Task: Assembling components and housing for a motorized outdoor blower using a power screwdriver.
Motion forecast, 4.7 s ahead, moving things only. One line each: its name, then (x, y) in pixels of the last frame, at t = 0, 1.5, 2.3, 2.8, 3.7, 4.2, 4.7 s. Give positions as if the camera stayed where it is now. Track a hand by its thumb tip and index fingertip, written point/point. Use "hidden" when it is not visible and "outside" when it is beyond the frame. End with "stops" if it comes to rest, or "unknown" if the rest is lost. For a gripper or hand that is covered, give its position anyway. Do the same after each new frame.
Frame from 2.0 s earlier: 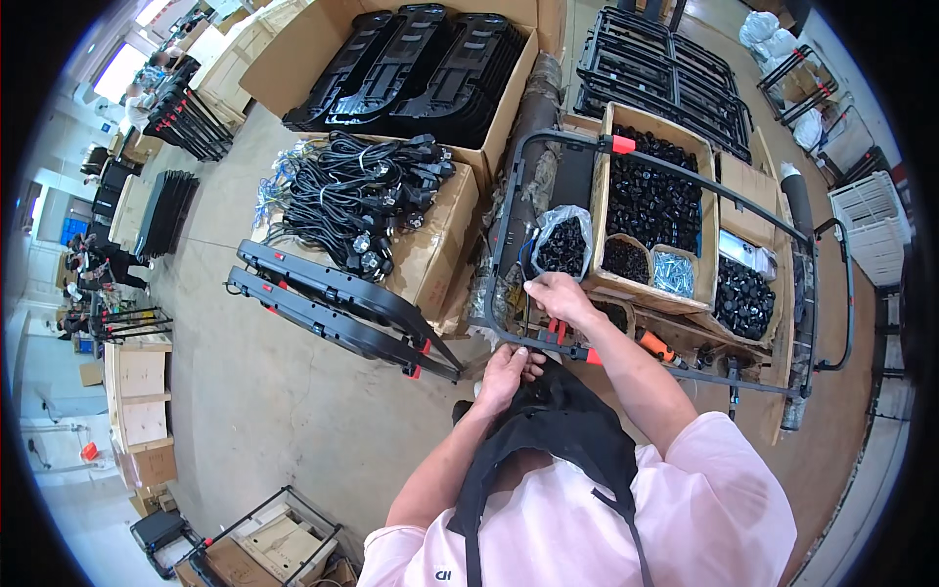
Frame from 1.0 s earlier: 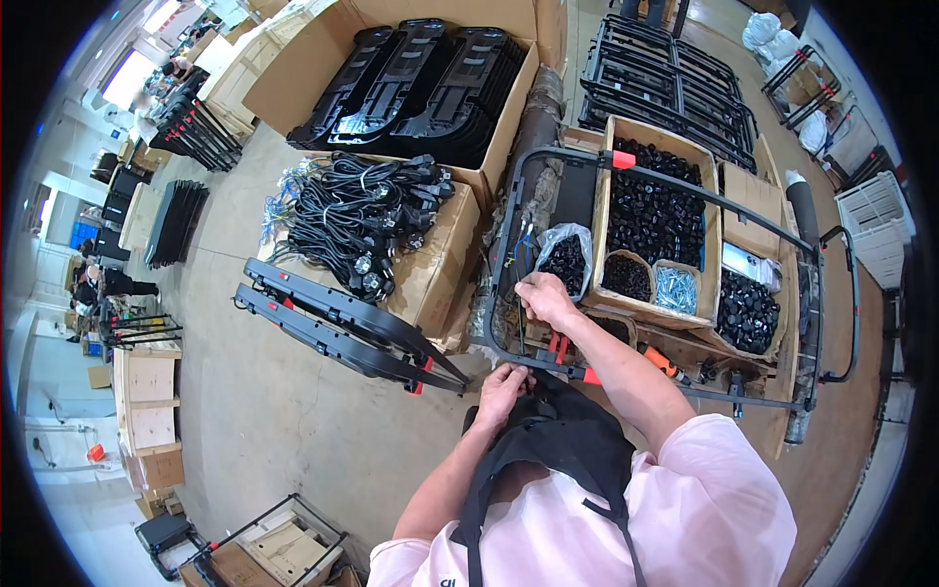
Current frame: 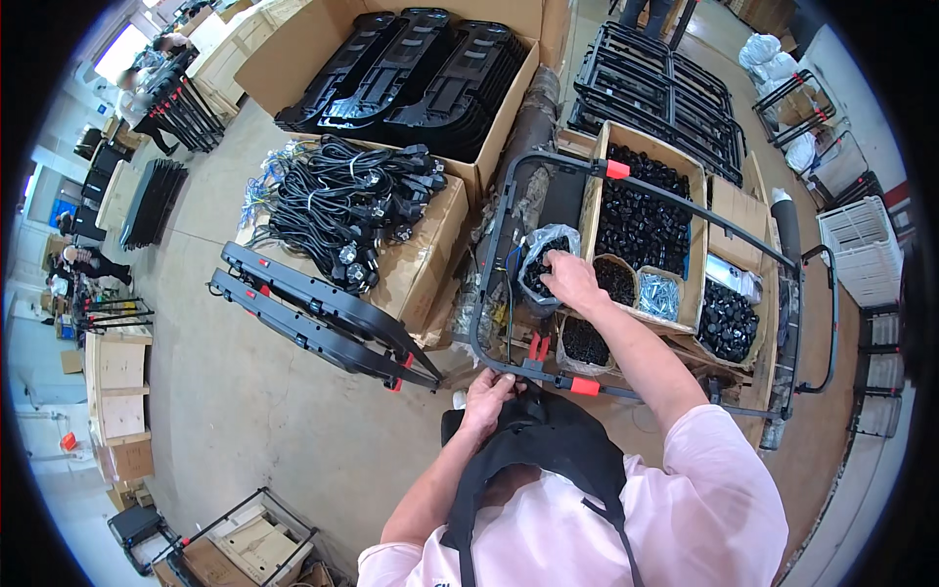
black power cord with colored wire ends: (509, 352) (518, 362) (514, 369) (502, 381) (498, 384) (496, 384) (493, 390)
small black cord clip: (546, 266) (571, 344) (511, 381) (507, 381) (501, 381) (497, 383) hidden
left hand: (509, 375)/(514, 372) (512, 374)/(515, 380) (508, 374)/(510, 381) (503, 389)/(507, 394) (497, 390)/(504, 387) (498, 387)/(501, 393) (494, 395)/(500, 401)
right hand: (548, 276)/(552, 268) (576, 350)/(572, 343) (515, 377)/(506, 376) (508, 386)/(503, 374) (508, 385)/(506, 376) (501, 387)/(497, 380) (498, 400)/(494, 393)

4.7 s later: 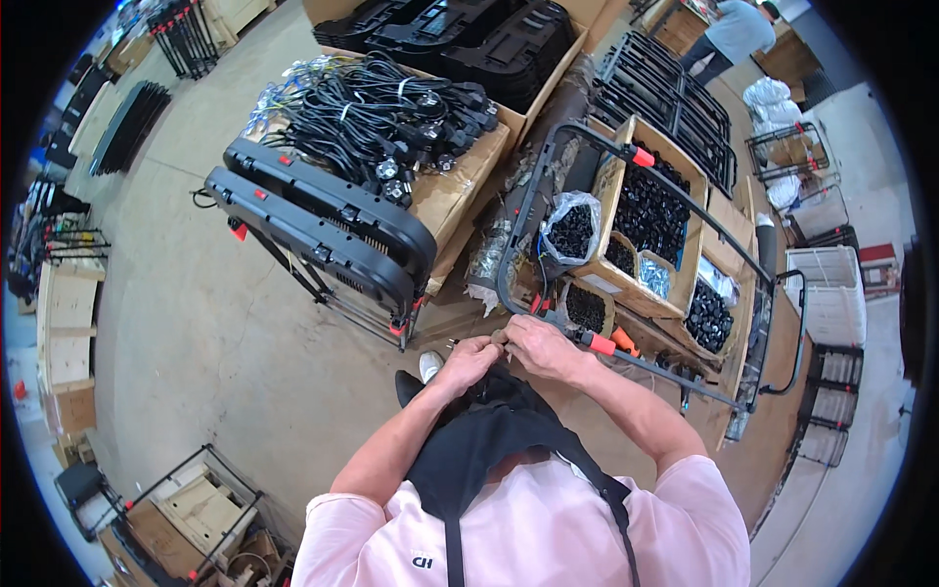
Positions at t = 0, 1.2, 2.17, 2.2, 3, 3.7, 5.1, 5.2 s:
black power cord with colored wire ends: (500, 343) (518, 333) (516, 330) (516, 329) (513, 311) (518, 319) (509, 334) (510, 333)
red-handled pliers: (541, 301) (540, 375) (532, 371) (531, 371) (522, 368) (521, 366) (518, 363) (510, 359)
left hand: (498, 350)/(501, 357) (508, 336)/(513, 342) (503, 330)/(505, 343) (504, 329)/(505, 343) (534, 282)/(516, 273) (544, 291)/(522, 286) (539, 282)/(517, 281) (538, 282)/(514, 281)
right hand: (509, 353)/(505, 345) (520, 395)/(541, 364) (517, 398)/(531, 353) (517, 398)/(532, 354) (500, 388)/(530, 350) (500, 382)/(529, 348) (497, 378)/(516, 335) (491, 379)/(509, 339)

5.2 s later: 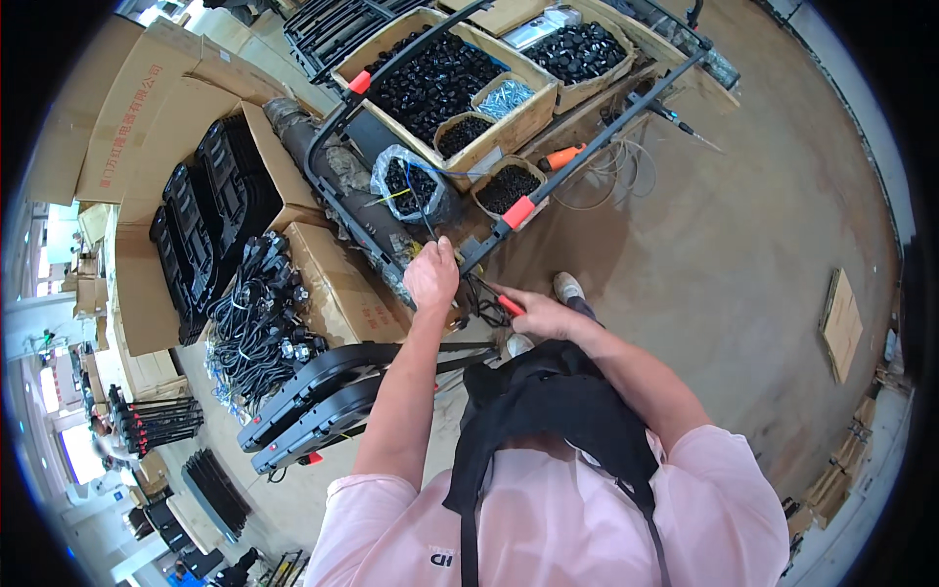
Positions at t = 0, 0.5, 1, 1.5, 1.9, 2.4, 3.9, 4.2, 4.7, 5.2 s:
red-handled pliers: (505, 301) (528, 266) (498, 245) (487, 239) stops
black vented plastic housing cover: hidden hidden hidden hidden hidden hidden (211, 190) (357, 212) (378, 212) (378, 208)
left hand: (446, 238)/(440, 257) (443, 243)/(442, 267) (453, 242)/(451, 267) (446, 243)/(444, 270) (444, 242)/(443, 266) (443, 238)/(439, 257) (231, 247)/(233, 249) (385, 272)/(379, 271) (418, 273)/(393, 278) (416, 279)/(392, 283)
right hand: (518, 327)/(493, 286) (530, 283)/(534, 279) (513, 261)/(512, 257) (470, 295)/(481, 300) (468, 291)/(474, 297) (488, 290)/(491, 290) (399, 149)/(398, 153) (387, 202)/(392, 205) (423, 219)/(420, 214) (429, 221)/(426, 213)

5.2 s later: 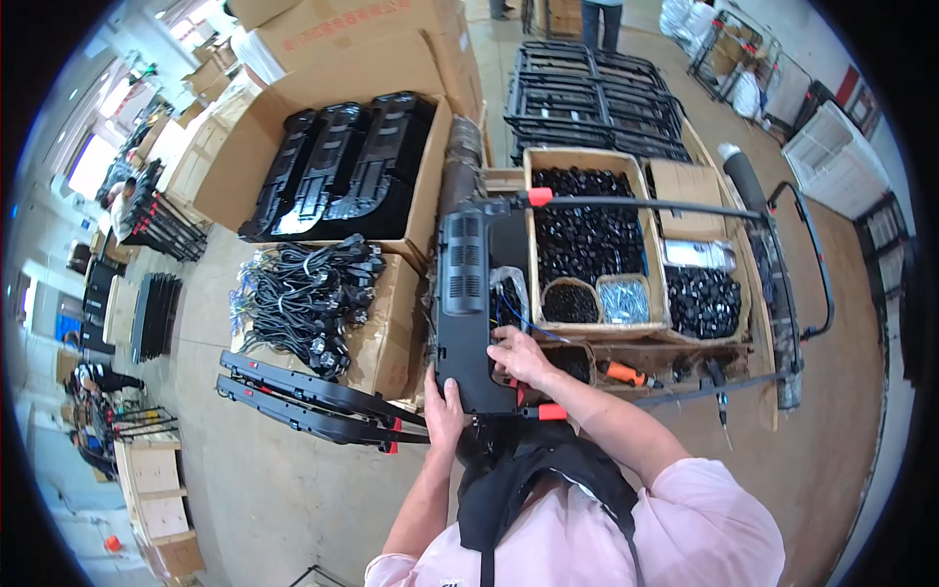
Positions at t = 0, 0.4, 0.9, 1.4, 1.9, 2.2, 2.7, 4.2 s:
orange power screwdriver: (624, 373) (624, 373) (626, 368) (643, 368) (649, 425) (650, 441) (665, 419) hidden
handful of small black screws: hidden hidden hidden (564, 371) (564, 368) (561, 370) hidden (485, 347)
left hand: (446, 383)/(428, 367) (551, 449)/(556, 449) (570, 371)/(567, 355) (568, 377)/(565, 369) (560, 356)/(566, 361) (556, 355)/(565, 360) (556, 386)/(565, 387) (471, 323)/(483, 323)
right hand: (490, 349)/(493, 336) (595, 437)/(590, 443) (612, 361)/(608, 370) (640, 361)/(634, 363) (639, 430)/(633, 420) (632, 457)/(637, 429) (638, 436)/(644, 399) unknown

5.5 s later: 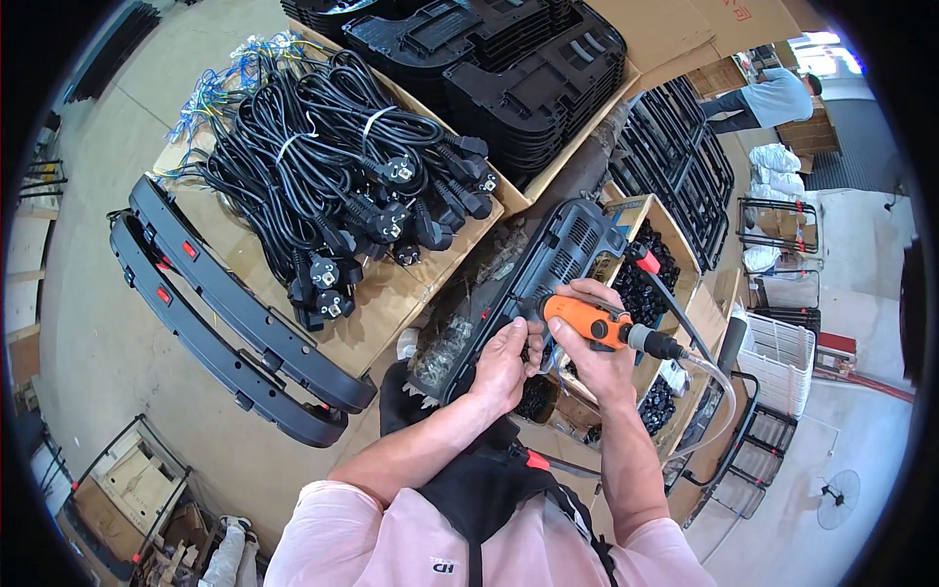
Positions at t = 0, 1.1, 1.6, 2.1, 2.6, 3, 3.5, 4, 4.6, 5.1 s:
orange power screwdriver: (590, 320) (575, 322) (596, 339) (637, 465) (606, 496) (600, 493) (584, 487) (550, 490) (547, 488) (573, 490)
handful of small black screws: (525, 349) (529, 355) (531, 362) (524, 427) (520, 468) hidden hidden hidden hidden (469, 458)
left hand: (518, 320)/(538, 328) (524, 326)/(541, 333) (536, 336)/(547, 344) (532, 406)/(542, 408) (521, 445)/(532, 450) (478, 451)/(488, 446) (450, 397)/(431, 372) (447, 396)/(430, 372) (457, 427)/(472, 431) (469, 433)/(479, 438)
right hand: (556, 325)/(578, 285) (543, 329)/(551, 298) (561, 346)/(582, 303) (613, 469)/(637, 438) (583, 503)/(600, 477) (576, 499)/(595, 473) (557, 493)/(574, 463) (527, 490)/(535, 469) (525, 489)/(528, 472) (542, 496)/(558, 468)

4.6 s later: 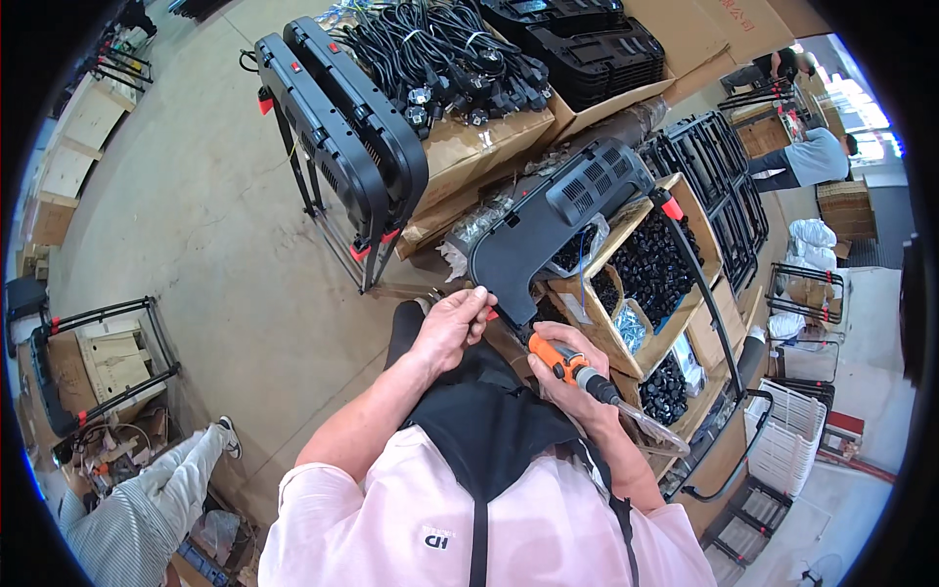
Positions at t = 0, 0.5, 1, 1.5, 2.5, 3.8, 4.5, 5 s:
orange power screwdriver: (562, 361) (593, 354) (578, 351) (559, 337) (537, 319) (573, 262) (549, 243) (539, 242)
handful of small black screws: hidden (481, 332) (492, 327) (485, 341) (475, 335) (498, 288) (505, 298) (499, 299)
left hand: (479, 290)/(492, 301) (490, 299)/(497, 311) (494, 297)/(506, 305) (487, 311)/(504, 322) (480, 306)/(490, 317) (499, 258)/(518, 268) (507, 270)/(523, 281) (509, 268)/(522, 283)
right hand: (537, 359)/(545, 333) (557, 356)/(579, 318) (544, 353)/(562, 314) (530, 337)/(544, 301) (508, 321)/(516, 291) (537, 264)/(559, 229) (516, 246)/(530, 215) (509, 246)/(517, 217)

